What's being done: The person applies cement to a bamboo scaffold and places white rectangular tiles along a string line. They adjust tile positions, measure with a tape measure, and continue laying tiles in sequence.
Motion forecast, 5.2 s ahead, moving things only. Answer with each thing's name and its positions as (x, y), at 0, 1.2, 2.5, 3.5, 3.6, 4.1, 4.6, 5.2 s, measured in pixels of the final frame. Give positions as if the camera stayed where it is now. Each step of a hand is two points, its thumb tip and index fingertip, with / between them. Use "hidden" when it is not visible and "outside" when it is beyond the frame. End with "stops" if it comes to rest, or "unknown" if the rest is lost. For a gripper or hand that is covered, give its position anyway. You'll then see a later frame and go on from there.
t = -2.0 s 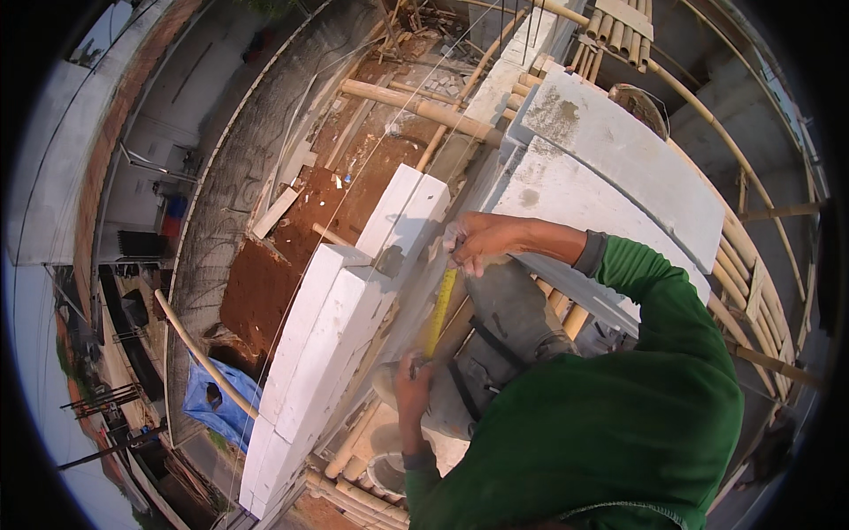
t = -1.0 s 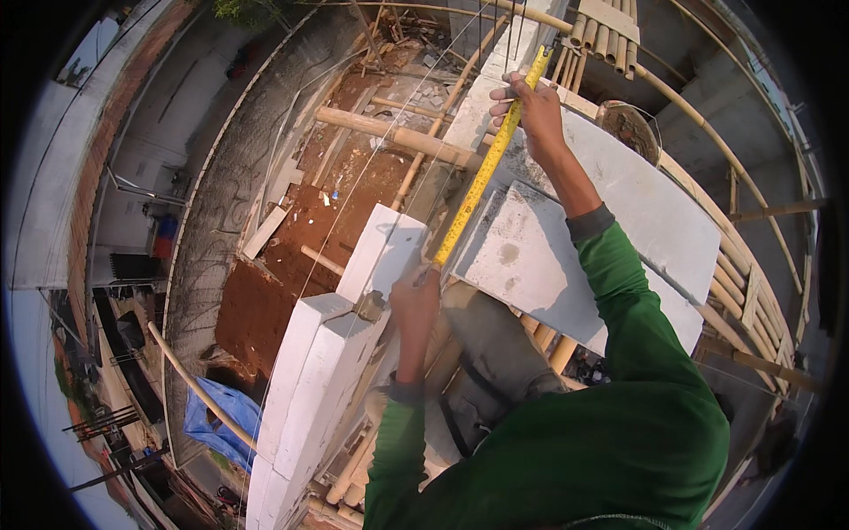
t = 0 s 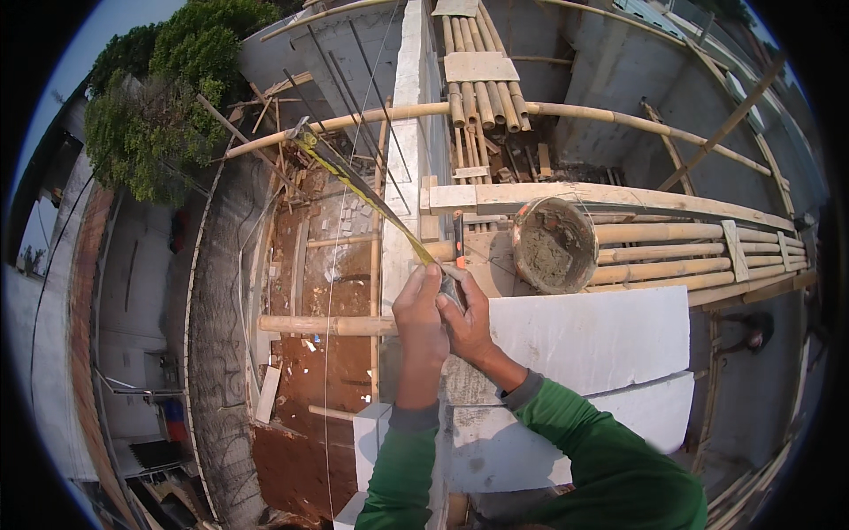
orange and grey tape measure with yellow blade: (448, 289) (582, 247) (428, 268) (406, 216) (394, 229) (410, 237) stops
left hand: (430, 269)/(439, 263) (439, 488)/(431, 479) (393, 374)/(378, 368) (401, 393)/(397, 393) (401, 397)/(397, 396) stops
right hand: (439, 300)/(441, 265) (557, 231)/(566, 236) (412, 280)/(411, 279) (398, 218)/(401, 216) (385, 227)/(389, 225) unknown

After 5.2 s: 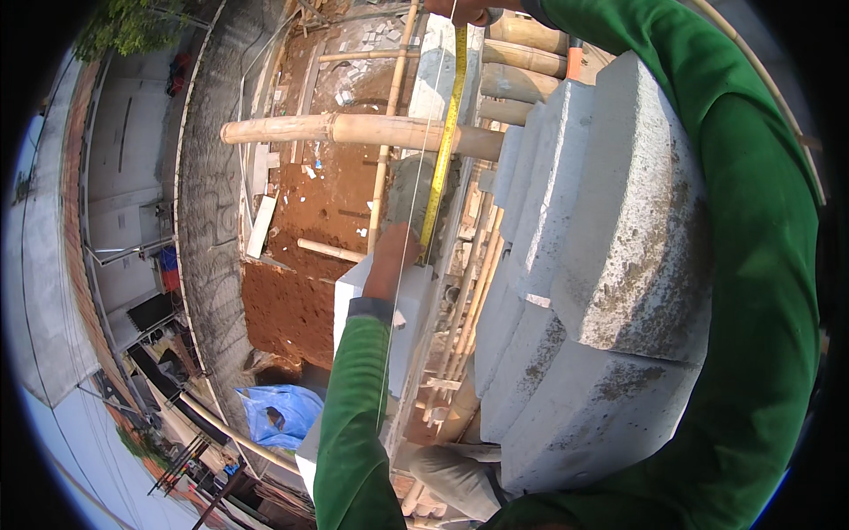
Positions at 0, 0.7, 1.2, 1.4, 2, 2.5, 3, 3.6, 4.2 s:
orange and grey tape measure with yellow blade: (478, 16) (476, 16) (471, 18) (471, 20) (470, 19) (468, 19) (458, 11) (526, 25) (682, 179)
left hand: (422, 251)/(413, 245) (422, 249)/(413, 243) (423, 250)/(413, 245) (423, 250)/(412, 246) (423, 250)/(412, 246) (426, 250)/(412, 244) (413, 242)/(403, 240) (266, 238)/(266, 235) (348, 364)/(330, 333)

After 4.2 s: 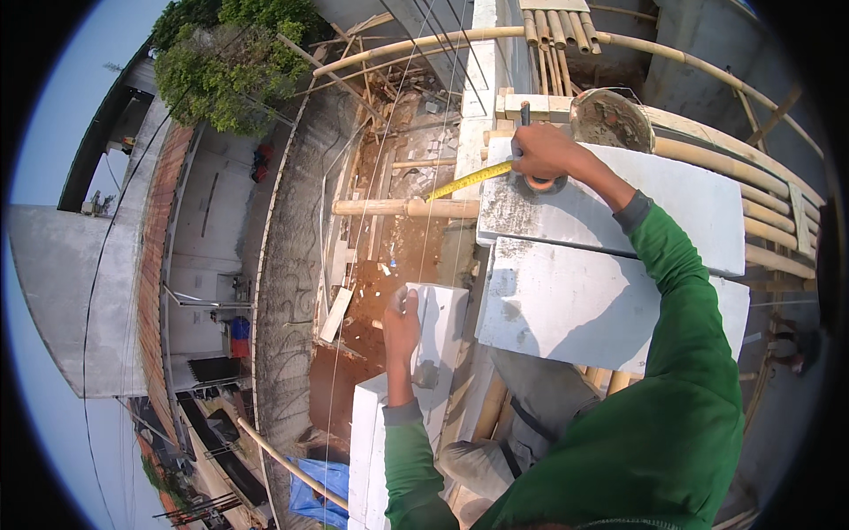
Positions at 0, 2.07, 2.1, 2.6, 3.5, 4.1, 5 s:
orange and grey tape measure with yellow blade: (543, 176) (529, 196) (528, 196) (547, 193) (600, 206) stops
left hand: (408, 292)/(400, 287) (538, 243)/(510, 211) (540, 241)/(512, 208) (549, 242)/(530, 212) (550, 231)/(535, 205) (551, 232)/(536, 206) (540, 225)/(528, 201)
right hand: (521, 166)/(534, 161) (521, 175)/(524, 182) (520, 175)/(524, 183) (536, 166)/(543, 173) (595, 198)/(618, 179) (620, 454)/(626, 454) (563, 469)/(576, 471)

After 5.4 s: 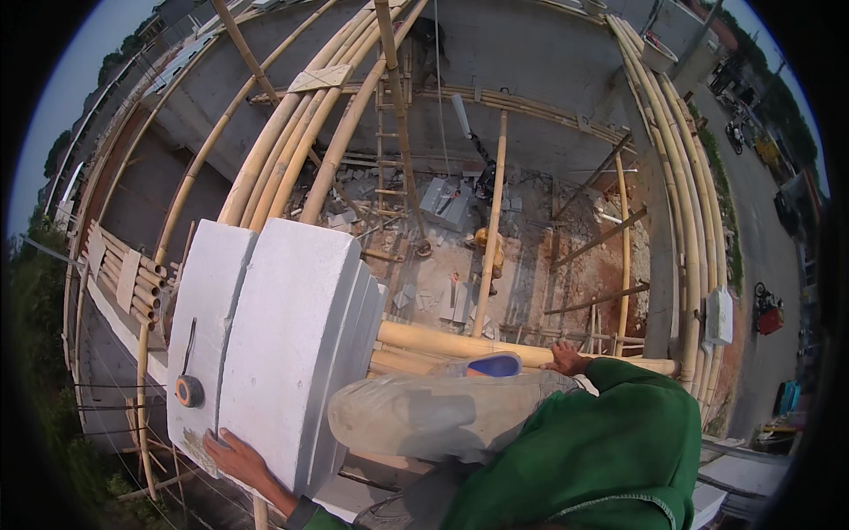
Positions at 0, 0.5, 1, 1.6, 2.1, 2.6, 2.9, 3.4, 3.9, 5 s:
right hand: (542, 370)/(552, 350) (544, 371)/(551, 352) (543, 373)/(551, 355) (539, 371)/(547, 353) (549, 346)/(555, 341) (546, 347)/(551, 352) (544, 348)/(550, 351) (544, 349)/(548, 352) (543, 349)/(547, 350) (529, 314)/(535, 314)

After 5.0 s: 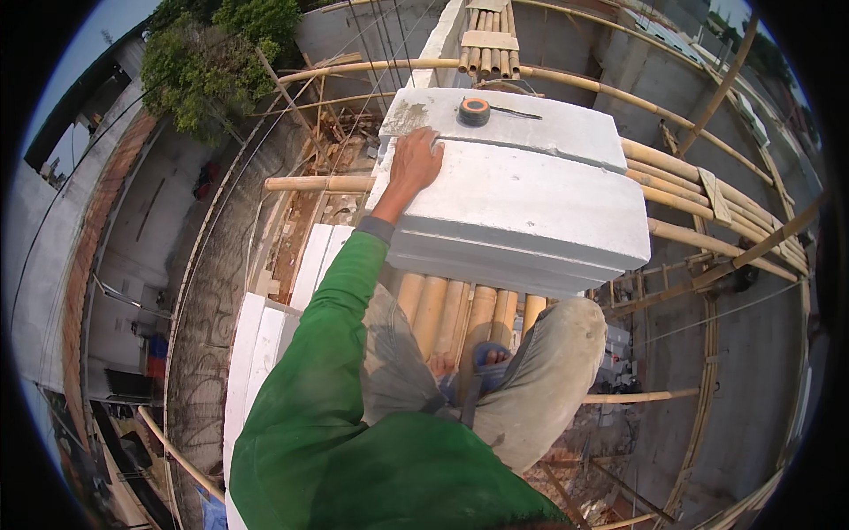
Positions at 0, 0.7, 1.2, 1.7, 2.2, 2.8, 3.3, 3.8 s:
left hand: (441, 146)/(435, 135) (447, 145)/(439, 133) (413, 134)/(391, 116) (408, 132)/(389, 113) (409, 145)/(398, 125) stops
right hand: (544, 439)/(541, 445) (552, 434)/(549, 441) (512, 461)/(508, 465) stops

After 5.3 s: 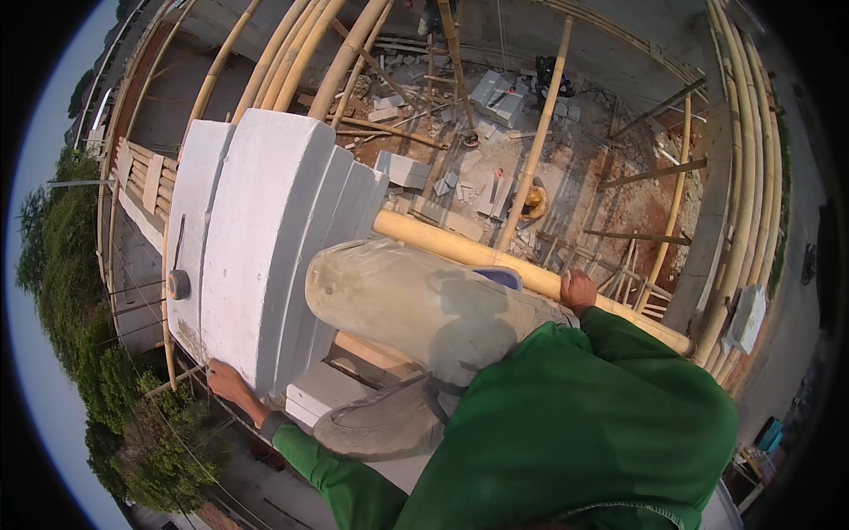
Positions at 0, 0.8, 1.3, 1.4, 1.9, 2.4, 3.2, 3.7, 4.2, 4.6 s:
left hand: (210, 359)/(220, 371) (208, 366)/(214, 372) (210, 353)/(213, 356) (212, 353)/(214, 354) (187, 357)/(182, 351) (272, 177)/(261, 145) (310, 155)/(293, 113) (307, 156)/(291, 113) stops

